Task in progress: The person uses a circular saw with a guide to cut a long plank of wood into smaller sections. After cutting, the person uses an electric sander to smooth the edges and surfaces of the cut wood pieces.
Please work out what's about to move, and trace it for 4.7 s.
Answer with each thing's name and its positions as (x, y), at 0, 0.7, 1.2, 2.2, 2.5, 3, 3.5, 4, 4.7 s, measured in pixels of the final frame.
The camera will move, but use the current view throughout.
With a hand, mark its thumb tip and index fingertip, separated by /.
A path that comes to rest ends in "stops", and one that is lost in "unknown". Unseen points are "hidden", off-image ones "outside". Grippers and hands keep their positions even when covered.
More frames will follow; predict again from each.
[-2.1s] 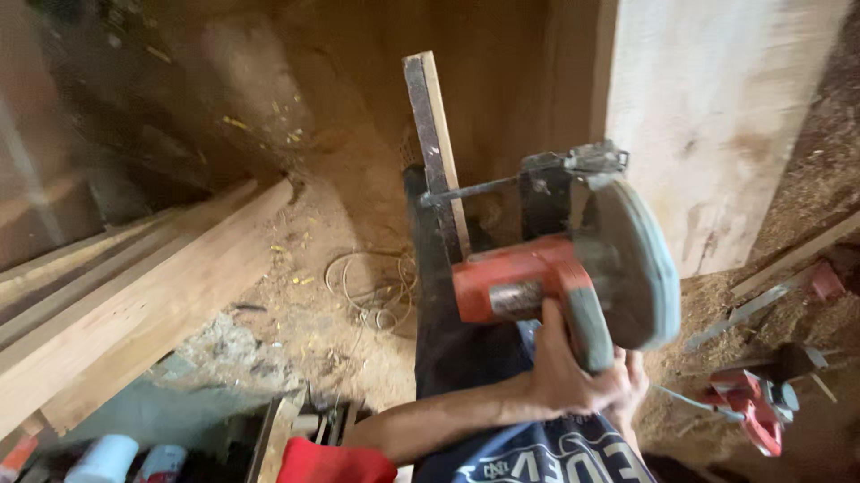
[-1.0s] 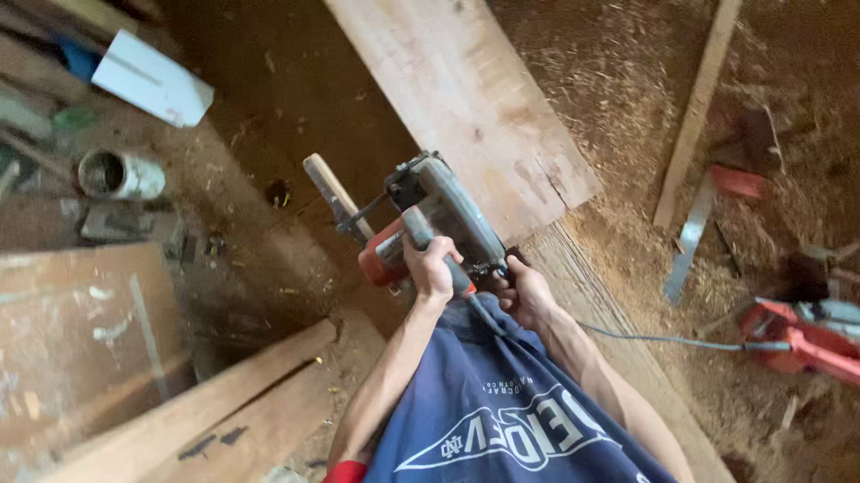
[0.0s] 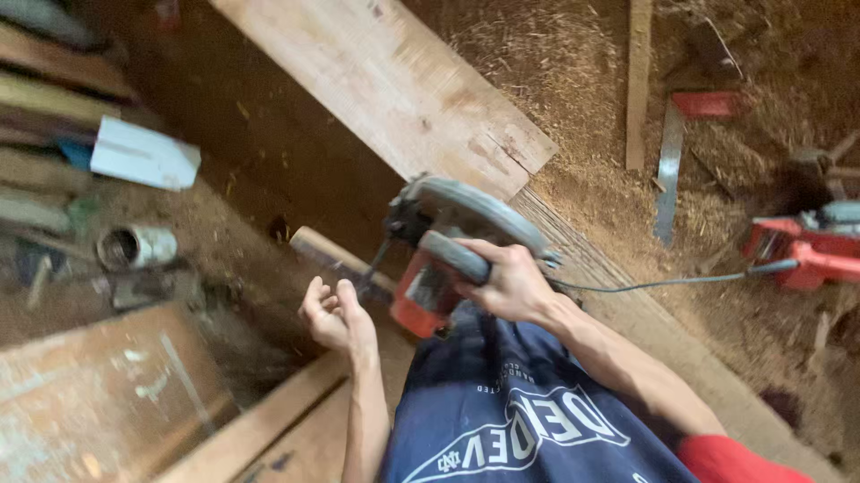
red and grey circular saw: (457, 248) (521, 241) (518, 229) (541, 248) (540, 244) (513, 234) (487, 227) (484, 227) (478, 227)
wooden saw guide with metal rod: (352, 266) (421, 244) (408, 240) (429, 224) (420, 225) (398, 246) (384, 233) stops
left hand: (346, 281)/(328, 278) (443, 261)/(430, 260) (417, 256)/(424, 271) (427, 236)/(414, 262) (412, 243)/(400, 268) (397, 272)/(394, 266) (406, 257)/(402, 246) stops
right hand: (459, 288)/(451, 241) (533, 276)/(536, 241) (511, 272)/(516, 250) (513, 297)/(520, 273) (511, 293)/(520, 271) (497, 286)/(509, 270) (502, 250)/(510, 258) (502, 231)/(508, 244) (510, 231)/(508, 230)

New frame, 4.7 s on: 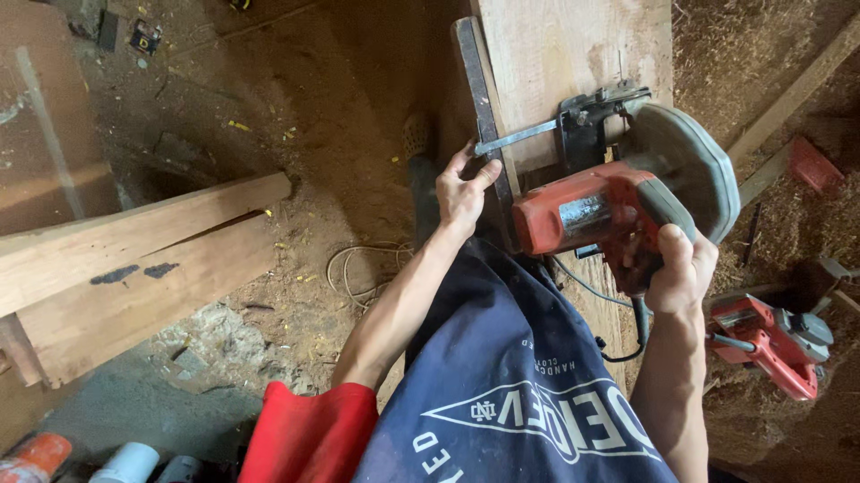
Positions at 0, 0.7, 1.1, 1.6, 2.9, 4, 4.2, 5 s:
red and grey circular saw: (621, 190) (621, 183) (620, 183) (622, 181) (615, 177) (605, 155) (596, 153) (634, 146)
wooden saw guide with metal rod: (485, 127) (482, 124) (479, 119) (483, 116) (472, 112) (472, 89) (460, 92) (521, 55)
left hand: (498, 162)/(479, 137) (492, 158)/(477, 134) (491, 155)/(474, 130) (494, 153)/(475, 127) (485, 144)/(474, 128) (480, 157)/(484, 157) (469, 157)/(476, 156) (484, 139)/(497, 122)
right hand: (675, 229)/(646, 212) (662, 221)/(635, 211) (661, 226)/(635, 212) (667, 230)/(639, 207) (606, 228)/(619, 204) (594, 202)/(604, 190) (584, 207)/(602, 185) (574, 195)/(586, 175)

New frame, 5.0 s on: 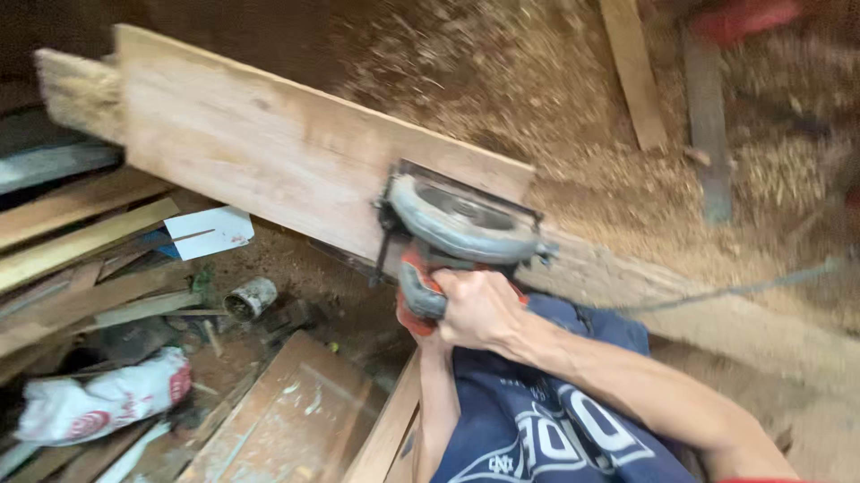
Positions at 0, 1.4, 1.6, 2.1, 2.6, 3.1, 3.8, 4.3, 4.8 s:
red and grey circular saw: (454, 244) (469, 242) (468, 242) (449, 242) (449, 240) (440, 225) (433, 228) (437, 230) (441, 233)
wooden saw guide with metal rod: (360, 266) (374, 255) (369, 260) (369, 268) (386, 253) stops
left hand: (412, 293)/(421, 267) (436, 285)/(424, 256) (425, 286)/(431, 256) (424, 280)/(436, 260) (440, 265)/(451, 258) (431, 265)/(439, 256) stops
right hand: (437, 315)/(437, 294) (449, 316)/(450, 295) (455, 318)/(448, 295) (458, 288)/(449, 268) (469, 275)/(468, 249) (471, 265)/(467, 237) (462, 264)/(462, 245) (467, 267)/(468, 246) (469, 270)/(466, 243)

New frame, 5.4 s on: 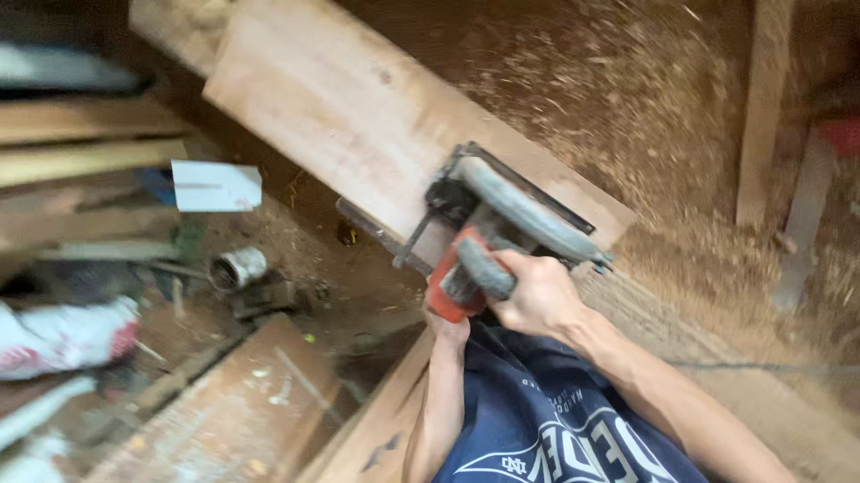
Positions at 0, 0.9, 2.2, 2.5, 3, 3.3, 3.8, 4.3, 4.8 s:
red and grey circular saw: (497, 231) (504, 244) (483, 241) (479, 245) (477, 254) (481, 254) (473, 255) (470, 268) (470, 268)
wooden saw guide with metal rod: (390, 244) (413, 233) (354, 262) (353, 241) (373, 273) (397, 283) (319, 392) (522, 274) (680, 109)
left hand: (442, 275)/(456, 252) (445, 273)/(451, 248) (435, 192)/(444, 206) (424, 236)/(397, 219) (390, 255)/(391, 240) (386, 276)/(392, 264) (304, 390)/(317, 374) (468, 291)/(486, 261) (419, 247)/(405, 234)
right hand: (492, 294)/(485, 261) (492, 310)/(490, 279) (467, 293)/(476, 268) (462, 296)/(469, 271) (457, 309)/(461, 287) (461, 308)/(466, 282) (457, 307)/(467, 274) (537, 290)/(537, 244) (709, 63)/(688, 88)

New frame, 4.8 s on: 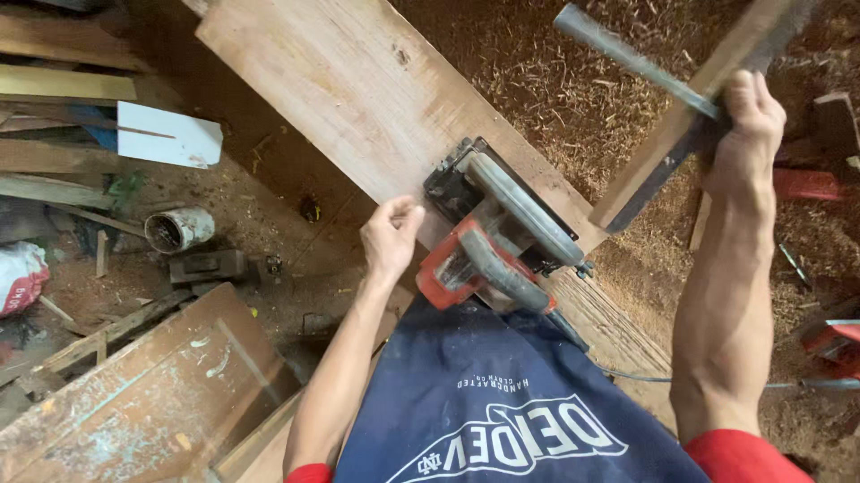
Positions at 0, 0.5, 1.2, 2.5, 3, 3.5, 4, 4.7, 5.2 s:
red and grey circular saw: (490, 235) (490, 242) (492, 248) (493, 255) (485, 251) (478, 253) (466, 269) (476, 253) (468, 258)
wooden saw guide with metal rod: (705, 114) (636, 99) (587, 90) (519, 117) (515, 120) (498, 119) (495, 131) stops
left hand: (426, 211)/(413, 197) (436, 213)/(420, 189) (440, 219)/(426, 196) (437, 222)/(427, 202) (431, 218)/(420, 197) (428, 211)/(423, 198) (410, 203)/(404, 220) (413, 208)/(397, 205) (408, 200)/(411, 218)
right hand: (744, 73)/(715, 96) (641, 66)/(641, 40) (571, 82)/(583, 49) (515, 122)/(516, 93) (503, 126)/(515, 90) (501, 125)/(520, 87) (569, 211)/(572, 202) (438, 316)/(460, 270) (435, 318)/(456, 282)

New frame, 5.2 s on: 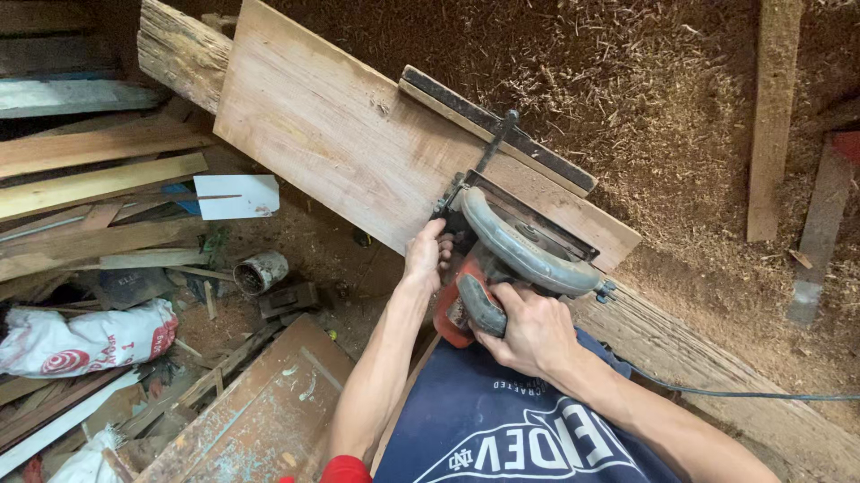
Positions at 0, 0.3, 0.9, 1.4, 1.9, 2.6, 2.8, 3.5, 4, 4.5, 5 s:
red and grey circular saw: (507, 262) (508, 262) (535, 264) (547, 263) (526, 283) (624, 347) (628, 339) (630, 333) (631, 335) (626, 330) (620, 323)
wooden saw guide with metal rod: (500, 133) (500, 133) (529, 134) (543, 133) (556, 161) (649, 204) (632, 200) (615, 191) (617, 191) (613, 186) (607, 180)
wide pale wooden plank: (390, 154) (390, 154) (390, 154) (390, 154) (409, 155) (402, 139) (408, 148) (401, 144) stops
left hand: (440, 219)/(449, 235) (444, 220)/(447, 239) (483, 228)/(455, 233) (431, 224)/(392, 209) (410, 205)/(429, 231) (417, 200)/(375, 202) (502, 261)/(457, 222) (526, 272)/(452, 225) (520, 279)/(453, 227) (518, 272)/(459, 227) (507, 264)/(468, 229)
right hand: (480, 332)/(493, 291) (479, 331)/(492, 294) (540, 325)/(523, 287) (522, 330)/(519, 297) (488, 334)/(501, 303) (604, 411)/(605, 369) (620, 413)/(602, 361) (625, 413)/(617, 389) (626, 419)/(620, 397) (619, 411)/(614, 387) (612, 403)/(606, 378)

